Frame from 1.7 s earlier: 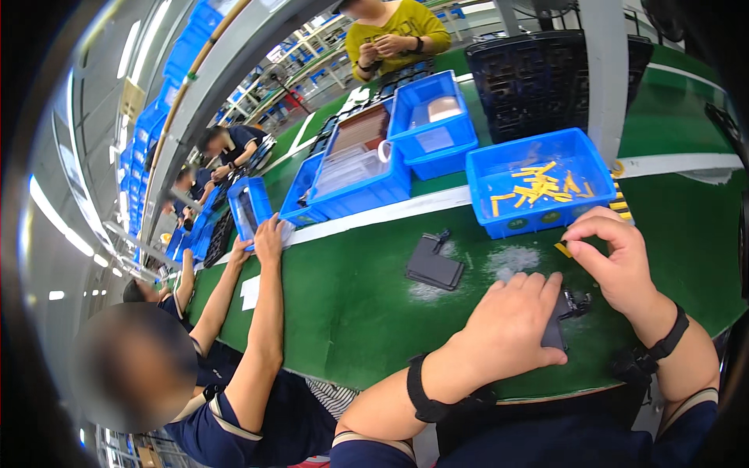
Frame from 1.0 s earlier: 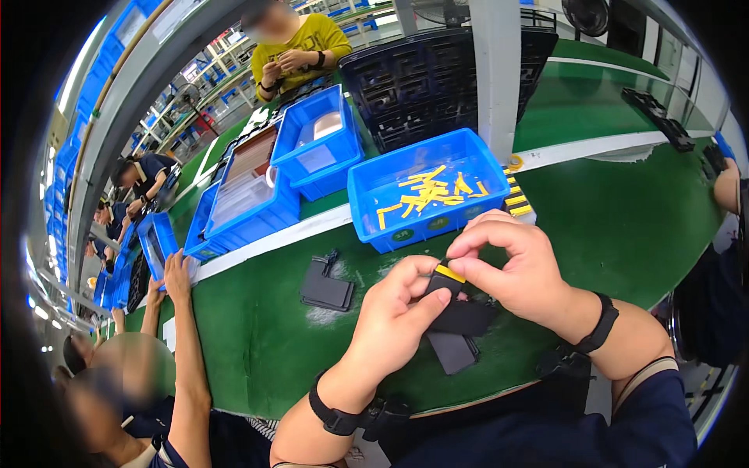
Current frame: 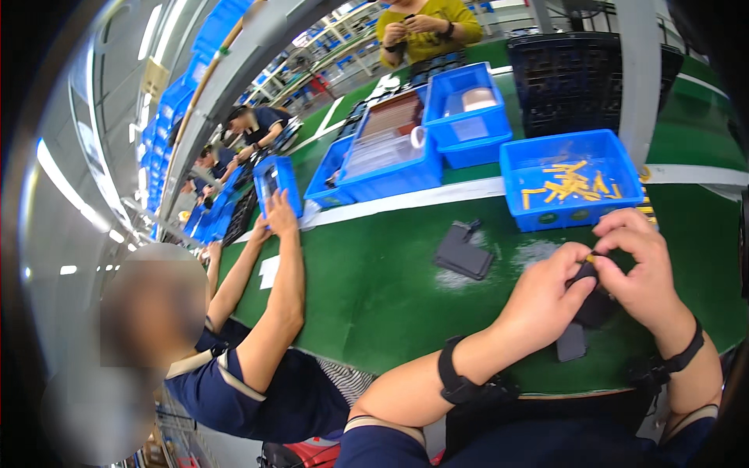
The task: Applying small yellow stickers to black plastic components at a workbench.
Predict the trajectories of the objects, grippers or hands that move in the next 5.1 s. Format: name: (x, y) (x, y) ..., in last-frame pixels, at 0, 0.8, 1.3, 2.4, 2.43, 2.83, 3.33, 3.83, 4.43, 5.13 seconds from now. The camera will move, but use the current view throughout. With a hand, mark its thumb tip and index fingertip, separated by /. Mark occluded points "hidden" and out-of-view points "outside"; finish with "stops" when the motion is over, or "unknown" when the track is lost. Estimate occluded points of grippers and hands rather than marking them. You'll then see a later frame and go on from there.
black L-shaped plastic plate: (592, 303) (589, 291) (592, 279) (592, 286) (592, 285) (584, 270) (593, 275) (575, 279) (574, 282) (451, 249)
left hand: (588, 282)/(585, 256) (585, 266)/(579, 243) (585, 270)/(580, 241) (587, 265)/(584, 233) (585, 263)/(581, 232) (575, 253)/(571, 227) (585, 262)/(583, 235) (569, 264)/(569, 237) (568, 268)/(567, 241) (468, 224)/(436, 206)
right hand: (605, 262)/(609, 253) (618, 261)/(620, 261) (611, 264)/(613, 260) (614, 254)/(617, 254) (613, 257)/(615, 258) (634, 191)/(633, 173) (623, 228)/(618, 216) (598, 229)/(592, 226) (595, 235)/(589, 234) (601, 233)/(598, 229)

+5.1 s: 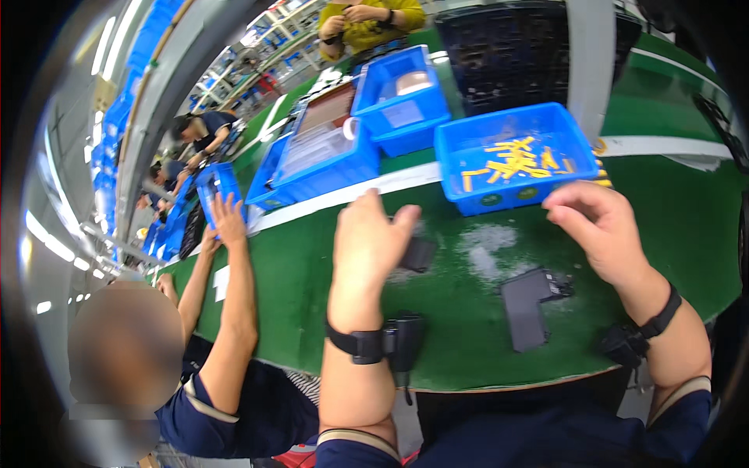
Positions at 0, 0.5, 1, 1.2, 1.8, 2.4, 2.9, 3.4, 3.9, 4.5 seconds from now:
black L-shaped plastic plate: (524, 304) (524, 304) (524, 304) (524, 304) (524, 304) (524, 304) (524, 304) (524, 304) (541, 311) (550, 279)
yellow-striped sticker sheet: hidden hidden hidden hidden (599, 133) (543, 207) (585, 182) (599, 196) (620, 222) (567, 239)
small yellow sticker: hidden hidden hidden hidden hidden (537, 240) (551, 209) (561, 211) (577, 225) (539, 239)
left hand: (410, 214)/(377, 198) (440, 252)/(403, 190) (498, 225)/(478, 181) (481, 219)/(471, 187) (500, 237)/(506, 217) (516, 239)/(513, 224) (480, 236)/(476, 230) (546, 339)/(549, 256) (559, 286)/(556, 257) (533, 254)/(540, 233)
right hand: (556, 212)/(553, 208) (609, 161)/(605, 153) (612, 161)/(621, 168) (602, 162)/(610, 167) (603, 140)/(605, 148) (557, 196)/(549, 199) (560, 201)/(552, 196) (574, 208)/(569, 200) (590, 221)/(585, 210) (549, 238)/(550, 221)

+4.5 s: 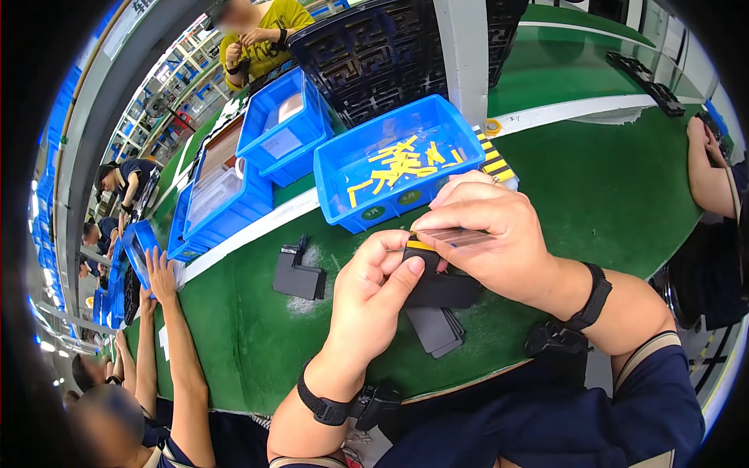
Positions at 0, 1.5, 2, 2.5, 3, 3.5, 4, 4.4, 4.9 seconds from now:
black L-shaped plastic plate: (435, 287) (426, 278) (435, 275) (438, 267) (433, 267) (416, 268) (420, 269) (419, 273) (290, 273)
yellow-striped sticker sheet: (452, 239) (456, 257) (465, 204) (485, 180) (499, 163) (455, 148) (444, 172) (434, 168) (438, 183)
small yellow sticker: (420, 246) (409, 237) (432, 225) (433, 220) hidden hidden hidden hidden hidden
left hand: (418, 262)/(422, 238) (413, 257)/(402, 231) (426, 254)/(418, 207) (430, 247)/(415, 217) (412, 238)/(408, 218) (395, 244)/(395, 226) (399, 250)/(398, 228) (398, 251)/(399, 232) (277, 240)/(267, 223)
right hand: (433, 241)/(426, 225) (436, 249)/(433, 245) (467, 208)/(464, 205) (460, 215)/(459, 210) (489, 160)/(479, 141) (445, 205)/(428, 176) (431, 216)/(421, 204) (431, 214)/(422, 212) (440, 214)/(443, 136)

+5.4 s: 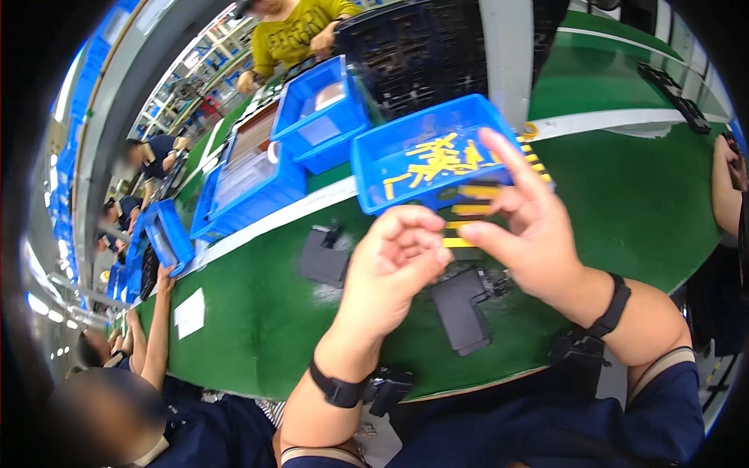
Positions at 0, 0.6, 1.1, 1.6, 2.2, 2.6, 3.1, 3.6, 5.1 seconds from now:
black L-shaped plastic plate: (460, 308) (460, 308) (472, 322) (470, 280) (478, 282) (475, 282) (472, 276) (461, 264) (468, 268)
yellow-striped sticker sheet: (470, 214) (501, 209) (520, 213) (485, 218) (477, 225) (480, 221) (518, 223) (483, 252) (493, 172)
small yellow sticker: (456, 242) (481, 224) (487, 226) (459, 240) (455, 237) (452, 235) (452, 237) (447, 240) hidden
left hand: (449, 250)/(439, 217) (420, 254)/(416, 234) (490, 302)/(481, 261) (453, 255)/(454, 228) (454, 262)/(455, 231) (455, 263)/(449, 234) (450, 261)/(447, 230) (449, 257)/(438, 224) (446, 253)/(442, 226)
right hand: (469, 236)/(486, 140) (497, 218)/(494, 205) (504, 218)/(499, 203) (472, 226)/(470, 212) (475, 231)/(472, 220) (479, 235)/(478, 215) (490, 224)/(495, 215) (475, 254)/(478, 247) (494, 208)/(478, 177)

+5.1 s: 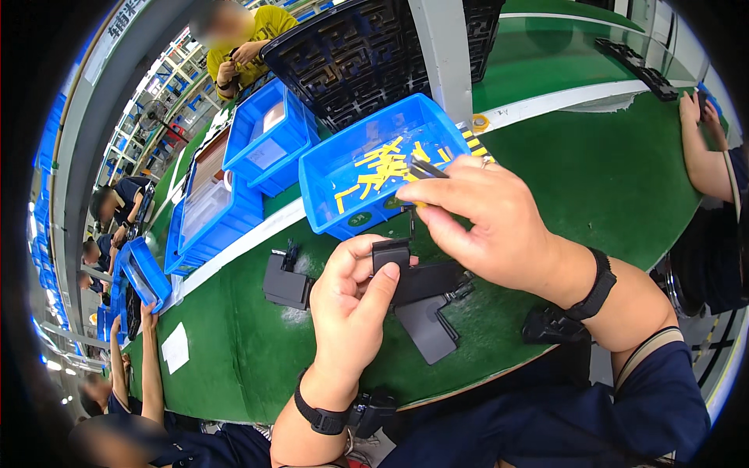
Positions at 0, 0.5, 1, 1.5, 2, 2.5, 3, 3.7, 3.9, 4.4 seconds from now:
black L-shaped plastic plate: (412, 280) (411, 273) (410, 279) (409, 282) (278, 284) stops
black L-shaped plastic plate: (424, 325) (424, 325) (424, 325) (424, 325) (424, 325) (424, 325) (424, 325) (422, 300) stops
yellow-striped sticker sheet: (426, 177) (415, 207) (421, 182) (415, 191) (409, 208) (405, 235) (413, 224) (426, 237) stops
small yellow sticker: hidden hidden hidden hidden (404, 232) (392, 258) (394, 239) (406, 258) stops
left hand: (392, 266)/(385, 239) (392, 267)/(386, 242) (392, 266)/(385, 239) (391, 265)/(387, 239) (261, 253)/(243, 236) (379, 262)/(369, 232) (439, 328)/(419, 267) (401, 274)/(403, 255) (403, 273)/(403, 253) (408, 277)/(402, 252)
right hand: (434, 213)/(409, 185) (421, 217)/(418, 218) (419, 218)/(412, 207) (417, 226)/(406, 218) (418, 229)/(409, 148) (400, 250)/(392, 236) (412, 232)/(398, 213) (417, 244)/(409, 235) (418, 248)/(409, 242) (419, 253)/(419, 238)

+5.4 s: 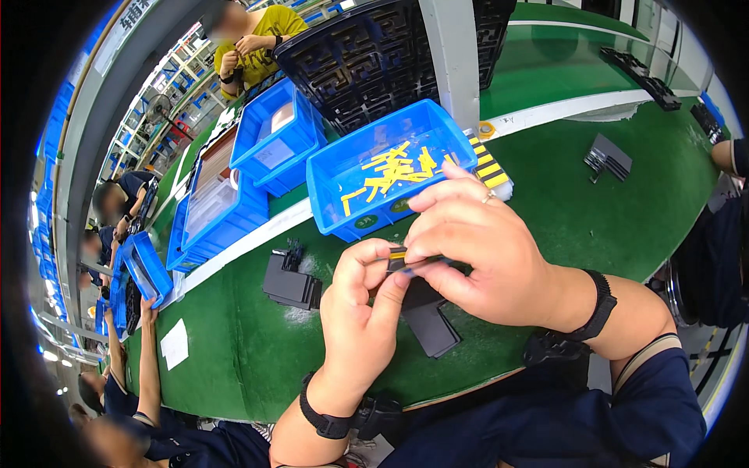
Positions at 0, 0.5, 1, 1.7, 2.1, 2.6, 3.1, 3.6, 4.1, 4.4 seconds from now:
black L-shaped plastic plate: (417, 287) (418, 283) (413, 286) (408, 288) (411, 290) (404, 294) (335, 290) (280, 286) stops
black L-shaped plastic plate: (431, 329) (431, 329) (431, 329) (431, 329) (431, 329) (431, 329) (431, 329) (431, 329) (436, 316) (424, 298)
yellow-striped sticker sheet: (425, 261) (427, 230) (430, 250) (441, 231) (448, 221) (444, 226) (417, 239) (424, 220) (412, 235) (420, 240)
small yellow sticker: hidden hidden hidden hidden hidden hidden (405, 247) (412, 229) (408, 240) (415, 256)
left hand: (401, 273)/(385, 240) (395, 268)/(394, 238) (405, 271)/(393, 244) (378, 259)/(383, 245) (383, 259)/(388, 245) (372, 257)/(380, 248) (318, 249)/(309, 231) (371, 269)/(369, 254) (445, 342)/(432, 268) (416, 280)/(412, 267)
right hand: (422, 269)/(419, 261) (431, 238)/(428, 233) (427, 254)/(429, 246) (434, 229)/(420, 206) (423, 227)/(423, 221) (427, 234)/(423, 232) (419, 251)/(400, 199) (418, 231)/(417, 222) (420, 233)/(413, 226) (418, 246)/(414, 233)

